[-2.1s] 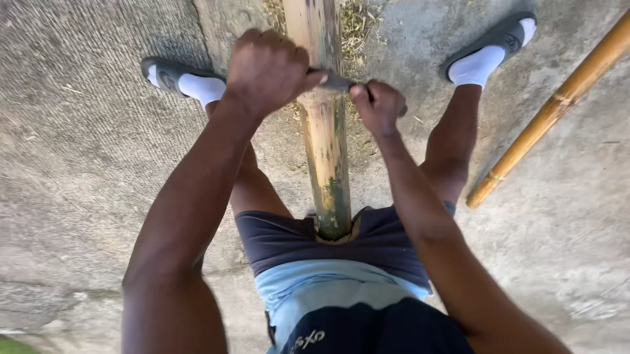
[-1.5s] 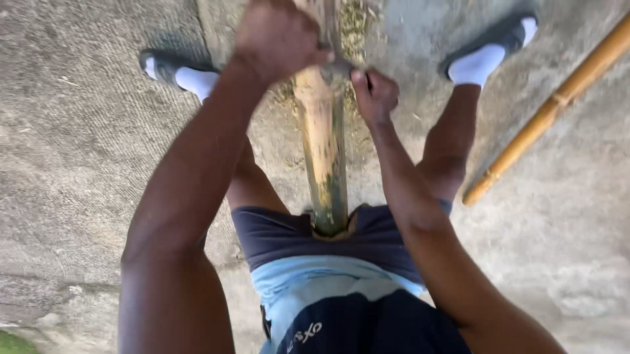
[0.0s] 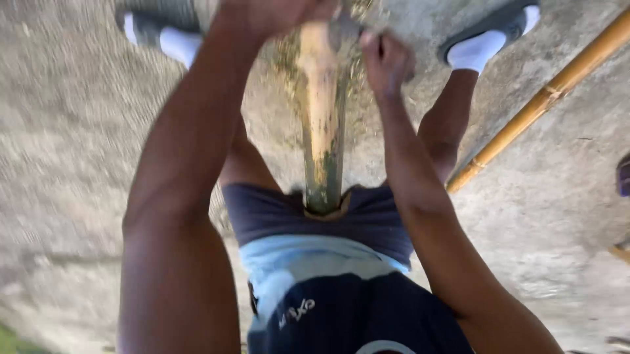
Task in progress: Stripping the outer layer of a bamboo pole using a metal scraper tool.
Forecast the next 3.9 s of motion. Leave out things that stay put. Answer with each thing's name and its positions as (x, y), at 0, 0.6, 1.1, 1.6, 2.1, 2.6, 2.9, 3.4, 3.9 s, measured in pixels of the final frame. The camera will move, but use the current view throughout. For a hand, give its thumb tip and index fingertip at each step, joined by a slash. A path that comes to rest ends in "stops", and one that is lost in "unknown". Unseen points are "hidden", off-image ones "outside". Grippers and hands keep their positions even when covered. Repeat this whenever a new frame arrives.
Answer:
metal scraper blade: (346, 25) (343, 35) (344, 51) (339, 45) (340, 28) (331, 35) (335, 40) (342, 62) (340, 21)
left hand: (332, 33)/(297, 18) (329, 45)/(287, 34) (336, 43)/(286, 20) (325, 29)/(280, 20) (322, 29)/(303, 24) (314, 57)/(293, 48) (302, 57)/(277, 35) (322, 65)/(282, 54) (315, 54)/(277, 40)
right hand: (368, 40)/(376, 59) (365, 43)/(372, 62) (364, 59)/(372, 77) (357, 47)/(371, 63) (366, 38)/(380, 55) (352, 38)/(375, 52) (360, 41)/(381, 55) (364, 61)/(379, 75) (364, 29)/(386, 43)

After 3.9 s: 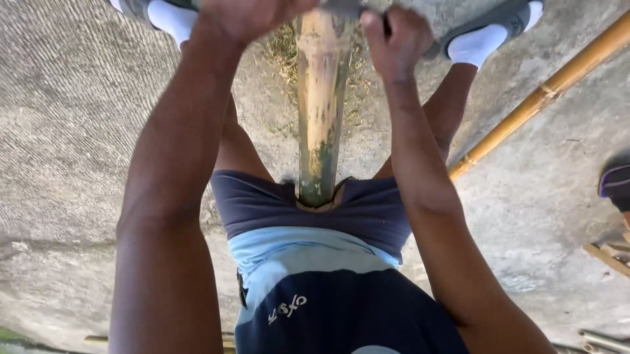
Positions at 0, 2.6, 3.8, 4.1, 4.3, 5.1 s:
metal scraper blade: (345, 7) (353, 29) (330, 96) (328, 101) (329, 115) (336, 54)
left hand: (318, 39)/(278, 20) (311, 35)/(294, 15) (276, 48)/(258, 57) (280, 84)/(266, 94) (283, 90)/(268, 102) (285, 35)/(268, 37)
right hand: (367, 18)/(386, 35) (373, 40)/(402, 52) (369, 77)/(372, 94) (365, 93)/(369, 110) (367, 95)/(371, 111) (370, 50)/(372, 68)

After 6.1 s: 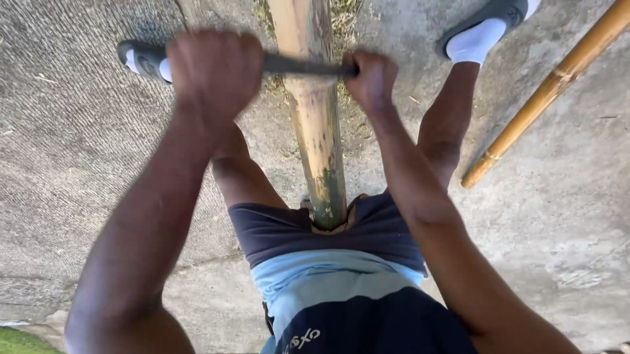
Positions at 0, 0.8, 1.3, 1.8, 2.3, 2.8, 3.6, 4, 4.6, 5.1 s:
metal scraper blade: (310, 68) (322, 131) (318, 126) (321, 139) (325, 115) (314, 52) (324, 140) (321, 134) (324, 155) (321, 143)
left hand: (252, 63)/(236, 70) (270, 119)/(255, 130) (255, 113)/(248, 130) (263, 128)/(253, 138) (264, 116)/(257, 123) (248, 60)/(242, 63) (276, 130)/(266, 136) (279, 135)/(267, 141) (281, 143)/(269, 149) (281, 132)/(275, 135)
right hand: (351, 58)/(352, 71) (360, 102)/(367, 121) (361, 93)/(367, 111) (365, 107)/(371, 122) (368, 91)/(374, 104) (371, 35)/(376, 49) (360, 112)/(363, 122) (351, 116)/(359, 133) (349, 130)/(355, 143) (344, 127)/(347, 139)

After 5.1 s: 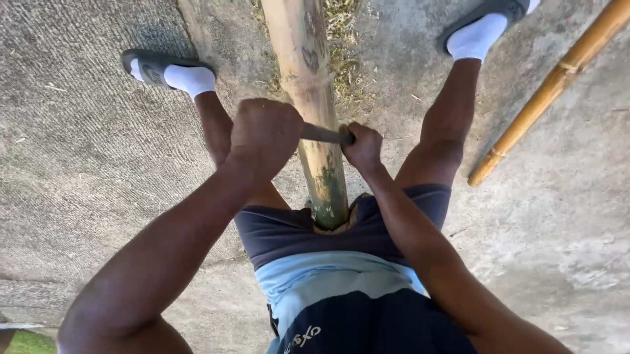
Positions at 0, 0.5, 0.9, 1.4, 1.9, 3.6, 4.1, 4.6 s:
metal scraper blade: (321, 135) (325, 130) (320, 129) (315, 42) (321, 82) outside (311, 26) (341, 193)
left hand: (278, 121)/(273, 123) (278, 116)/(270, 117) (280, 119)/(273, 124) (261, 41)/(254, 37) (262, 83)/(250, 93) unknown
right hand: (345, 120)/(348, 132) (346, 114)/(348, 121) (343, 113)/(347, 121) (350, 47)/(352, 49) (371, 59)/(372, 69) outside (351, 16)/(367, 13) (365, 195)/(379, 193)

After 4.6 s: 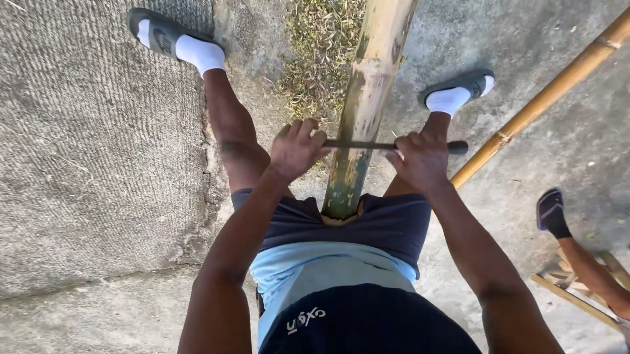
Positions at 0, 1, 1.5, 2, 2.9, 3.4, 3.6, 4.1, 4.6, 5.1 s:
metal scraper blade: (366, 146) (388, 8) (389, 15) (391, 29) (388, 20) (389, 28) (392, 11) (396, 39) (394, 21) (373, 90)
left hand: (335, 152)/(319, 140) (347, 25)/(330, 1) (359, 13)/(348, 0) (366, 19)/(346, 14) (357, 17)/(344, 14) (366, 21)/(347, 17) (364, 4)/(347, 6) unknown
right hand: (387, 152)/(402, 149) (407, 20)/(432, 14) (408, 35)/(428, 46) (408, 41)/(428, 57) (403, 40)/(424, 57) (402, 37)/(425, 54) (407, 35)/(426, 50) (410, 48)/(423, 56) (409, 38)/(417, 53) (402, 87)/(414, 88)

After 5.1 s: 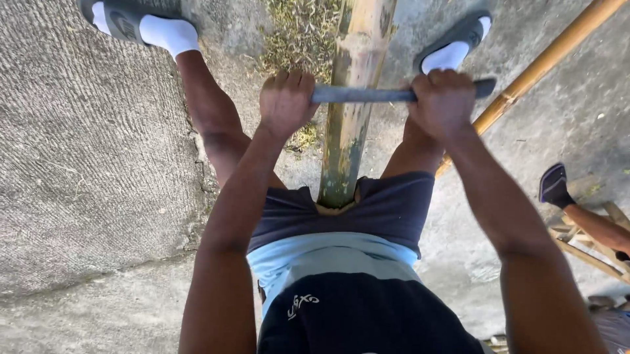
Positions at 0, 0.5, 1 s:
metal scraper blade: (372, 95) (376, 61) (369, 71)
left hand: (317, 86)/(305, 86) (315, 58)/(306, 55) (318, 69)/(303, 70)
right hand: (405, 89)/(418, 90) (425, 65)/(426, 62) (416, 74)/(418, 71)

